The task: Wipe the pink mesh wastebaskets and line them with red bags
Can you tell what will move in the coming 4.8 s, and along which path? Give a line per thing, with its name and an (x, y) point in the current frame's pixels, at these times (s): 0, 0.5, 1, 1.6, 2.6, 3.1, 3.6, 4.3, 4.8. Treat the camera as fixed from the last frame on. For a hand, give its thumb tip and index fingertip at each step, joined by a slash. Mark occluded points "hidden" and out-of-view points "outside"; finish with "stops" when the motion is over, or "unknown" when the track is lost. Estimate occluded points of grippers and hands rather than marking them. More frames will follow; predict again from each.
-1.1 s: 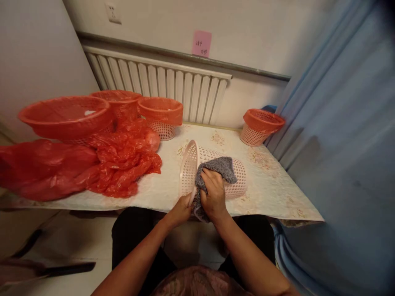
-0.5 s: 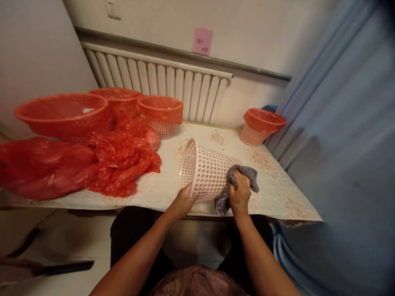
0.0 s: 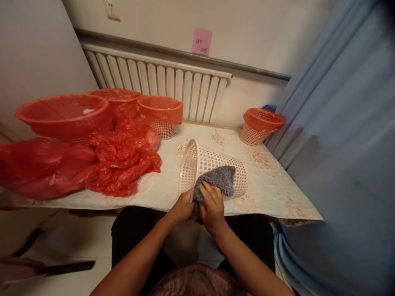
gray cleaning cloth: (214, 184) (214, 182) (244, 191) (216, 181) (217, 185) (215, 182) (236, 192) (214, 183) (241, 191)
left hand: (200, 198)/(205, 188) (200, 197)/(205, 183) (202, 197)/(206, 187) (203, 203)/(208, 198) (202, 196)/(206, 186) (201, 194)/(205, 181) (201, 194)/(206, 185) stops
right hand: (206, 199)/(200, 184) (207, 196)/(200, 179) (245, 188)/(246, 177) (210, 190)/(203, 173) (208, 199)/(202, 184) (208, 194)/(200, 179) (235, 195)/(234, 181) (206, 198)/(198, 183) (242, 189)/(242, 177)

